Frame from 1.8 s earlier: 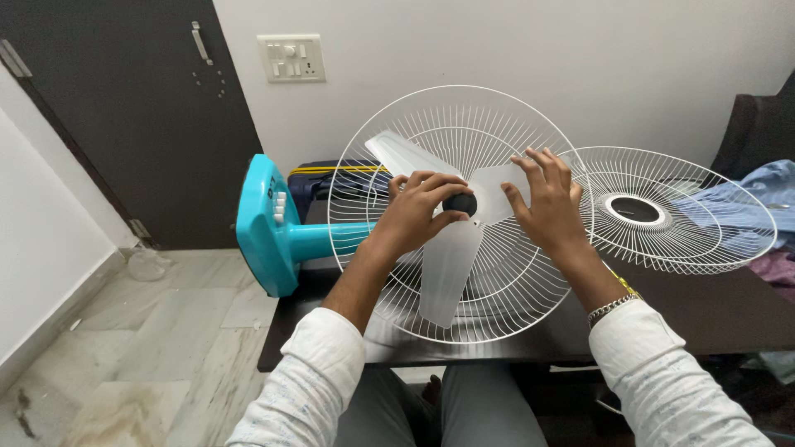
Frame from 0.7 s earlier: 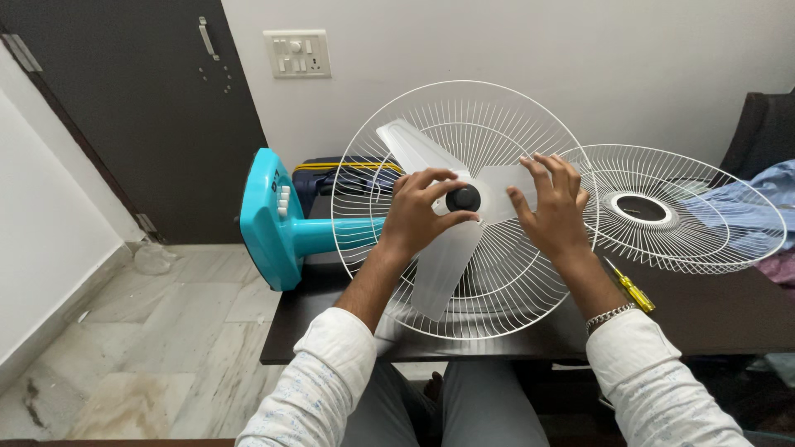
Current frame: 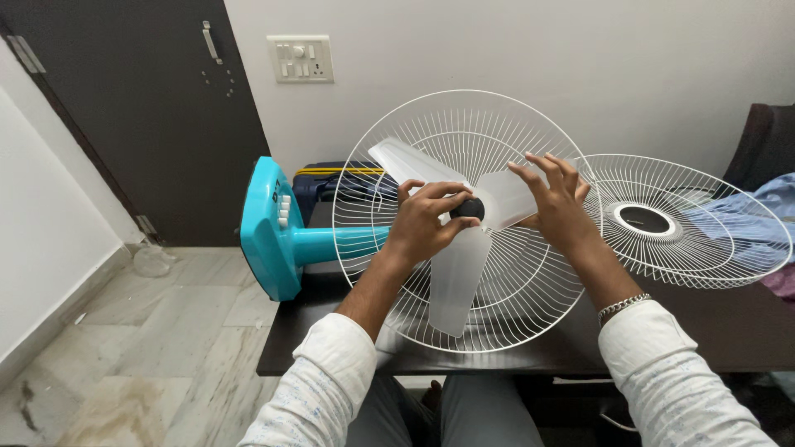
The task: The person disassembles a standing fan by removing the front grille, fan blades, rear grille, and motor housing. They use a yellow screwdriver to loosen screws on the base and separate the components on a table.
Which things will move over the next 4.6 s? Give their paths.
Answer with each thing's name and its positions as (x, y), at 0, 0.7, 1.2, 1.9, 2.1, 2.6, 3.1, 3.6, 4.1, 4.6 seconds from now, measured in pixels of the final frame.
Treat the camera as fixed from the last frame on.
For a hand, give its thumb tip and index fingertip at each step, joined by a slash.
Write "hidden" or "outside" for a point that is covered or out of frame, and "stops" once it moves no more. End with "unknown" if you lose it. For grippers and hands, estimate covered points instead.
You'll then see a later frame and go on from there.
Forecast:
left hand: (477, 226)/(469, 203) (469, 229)/(483, 198) (490, 215)/(471, 195) (470, 216)/(491, 206) (486, 228)/(492, 199) (487, 228)/(479, 194) (470, 226)/(487, 198) (493, 228)/(489, 182) (499, 231)/(512, 214) (487, 218)/(461, 200)
right hand: (509, 229)/(511, 169) (511, 222)/(506, 166) (511, 222)/(510, 165) (512, 223)/(512, 165) (513, 222)/(510, 164) (515, 218)/(499, 160) (514, 211)/(490, 159) stops

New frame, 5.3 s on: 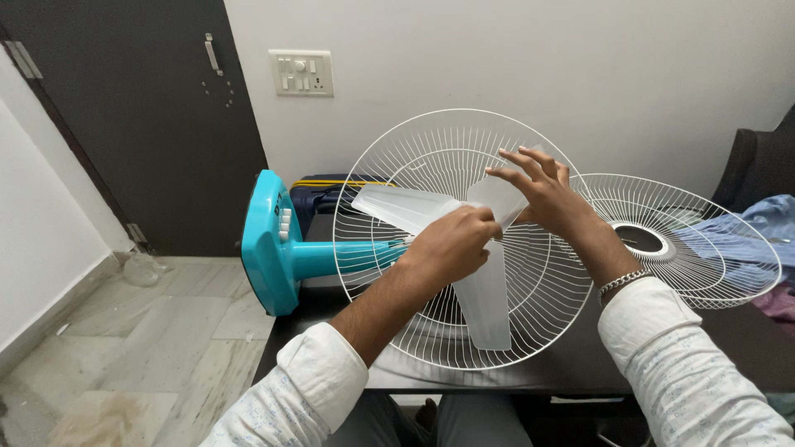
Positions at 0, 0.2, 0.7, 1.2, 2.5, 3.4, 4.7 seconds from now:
left hand: (487, 253)/(498, 240) (490, 239)/(463, 212) (466, 237)/(482, 227) (480, 240)/(459, 218) (488, 245)/(473, 213) (481, 245)/(488, 212) (457, 254)/(487, 222)

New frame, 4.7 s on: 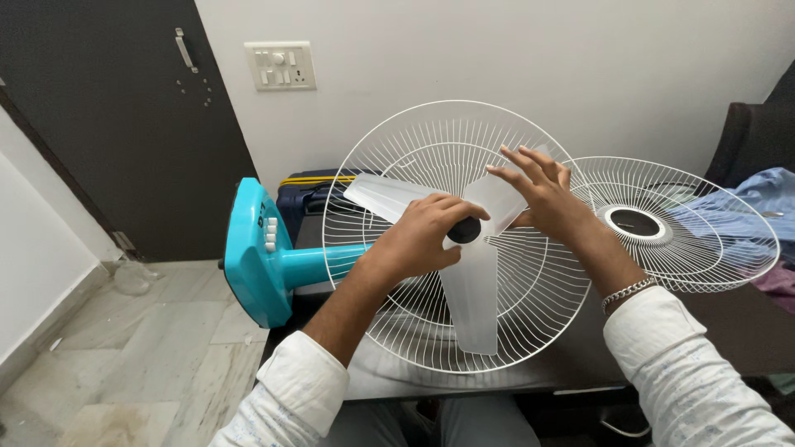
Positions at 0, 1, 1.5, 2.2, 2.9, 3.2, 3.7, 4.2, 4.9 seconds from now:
black blade cap: (465, 228) (465, 231) (465, 232) (469, 231) (474, 231) (473, 232) (473, 231) (472, 233) (380, 253)
left hand: (455, 254)/(484, 219) (450, 263)/(485, 211) (447, 247)/(491, 211) (451, 250)/(477, 220) (458, 246)/(466, 219) (464, 254)/(503, 247) (468, 252)/(486, 221) (469, 256)/(496, 224) (392, 263)/(392, 233)
right hand: (505, 235)/(491, 173) (504, 233)/(488, 173) (503, 235)/(488, 174) (505, 235)/(488, 174) (505, 233)/(490, 174) (509, 234)/(491, 174) (506, 234)/(491, 174) (503, 235)/(495, 171) (518, 248)/(521, 208)

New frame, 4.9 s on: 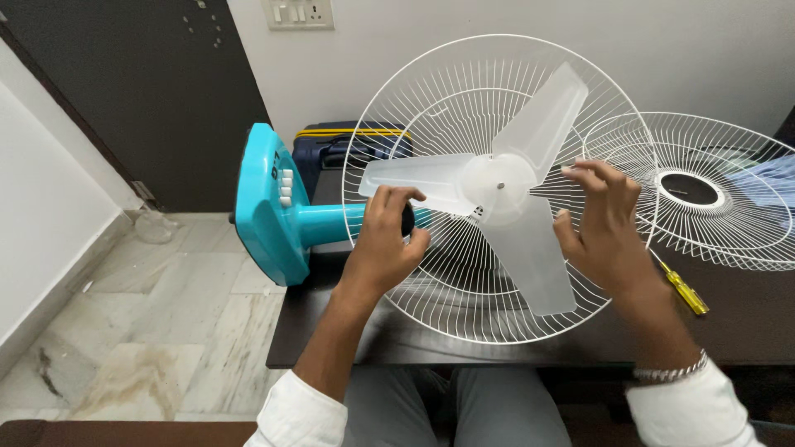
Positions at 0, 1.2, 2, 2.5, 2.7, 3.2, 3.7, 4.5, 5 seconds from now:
black blade cap: (405, 219) (382, 203) (369, 219) (437, 209) (483, 208) (537, 227) (540, 232) (692, 273) (791, 238)
translucent three-blade fan propeller: (499, 186) (494, 184) (502, 182) (690, 128) outside (737, 170) (685, 188) (698, 187) (698, 187)
left hand: (417, 230)/(418, 197) (396, 218)/(397, 158) (410, 244)/(389, 174) (482, 211)/(470, 170) (522, 213)/(513, 185) (570, 239)/(556, 224) (568, 247)/(555, 223) (694, 298)/(729, 246) (681, 295)/(697, 260)
right hand: (559, 217)/(568, 172) (514, 273)/(561, 209) (533, 282)/(590, 200) (691, 252)/(778, 196) (782, 215)/outside (719, 212)/(778, 175) (681, 222)/(733, 193) (675, 287)/(683, 245) (776, 264)/(784, 219)

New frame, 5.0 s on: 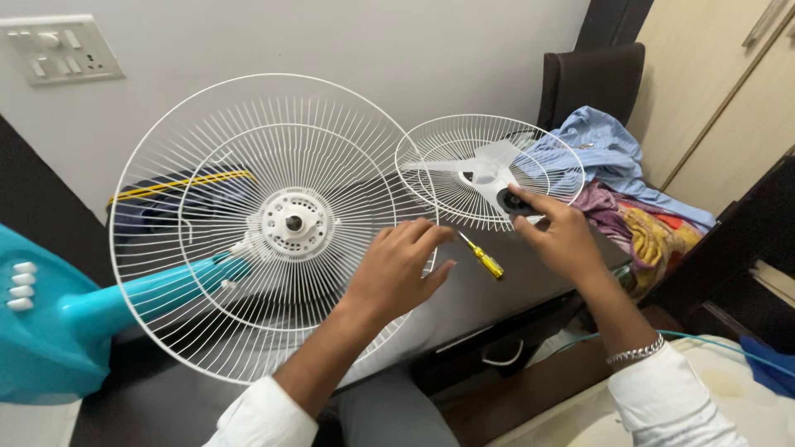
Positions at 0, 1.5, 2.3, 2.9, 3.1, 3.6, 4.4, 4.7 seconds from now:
black blade cap: (515, 201) hidden (462, 205) stops
teal fan with white rear grille: (263, 232) (263, 232) (274, 223) (278, 225) (276, 224) (281, 226) (291, 233) (285, 233)
left hand: (450, 266)/(451, 235) (308, 232)/(300, 219) (119, 262)/(89, 249) (130, 258)/(122, 241) (130, 258)/(118, 239) (125, 256)/(114, 242) (226, 245)/(199, 203) (308, 258)/(299, 214)
right hand: (516, 222)/(513, 187) (459, 190)/(454, 184) (420, 224)/(414, 215) (422, 238)/(412, 213) (421, 236)/(411, 211) (425, 240)/(415, 213) (432, 220)/(437, 199) (395, 194)/(406, 163)

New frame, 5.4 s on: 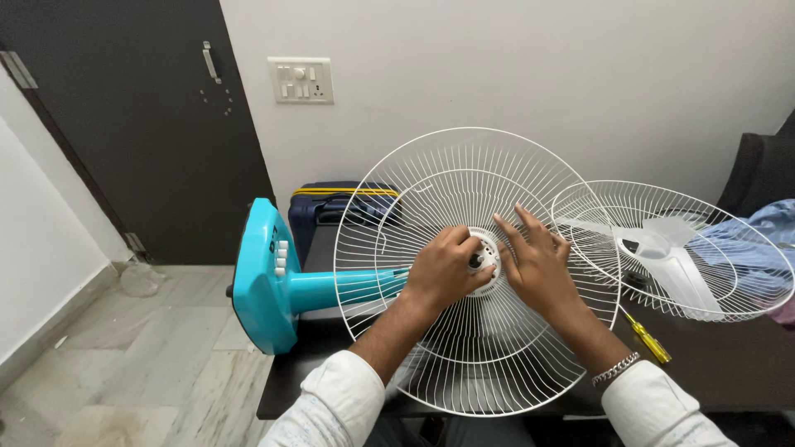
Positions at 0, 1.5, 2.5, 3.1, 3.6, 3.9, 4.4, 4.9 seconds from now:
left hand: (492, 268)/(473, 250) (488, 283)/(478, 235) (467, 276)/(474, 246) (476, 286)/(460, 238) (473, 279)/(461, 247) (475, 274)/(458, 252) (478, 288)/(464, 241) (478, 283)/(455, 247)
right hand: (502, 248)/(498, 218) (493, 264)/(491, 237) (486, 277)/(490, 238) (478, 284)/(489, 236) (469, 295)/(489, 236) (474, 294)/(492, 239) (490, 271)/(489, 248) (489, 271)/(494, 246)

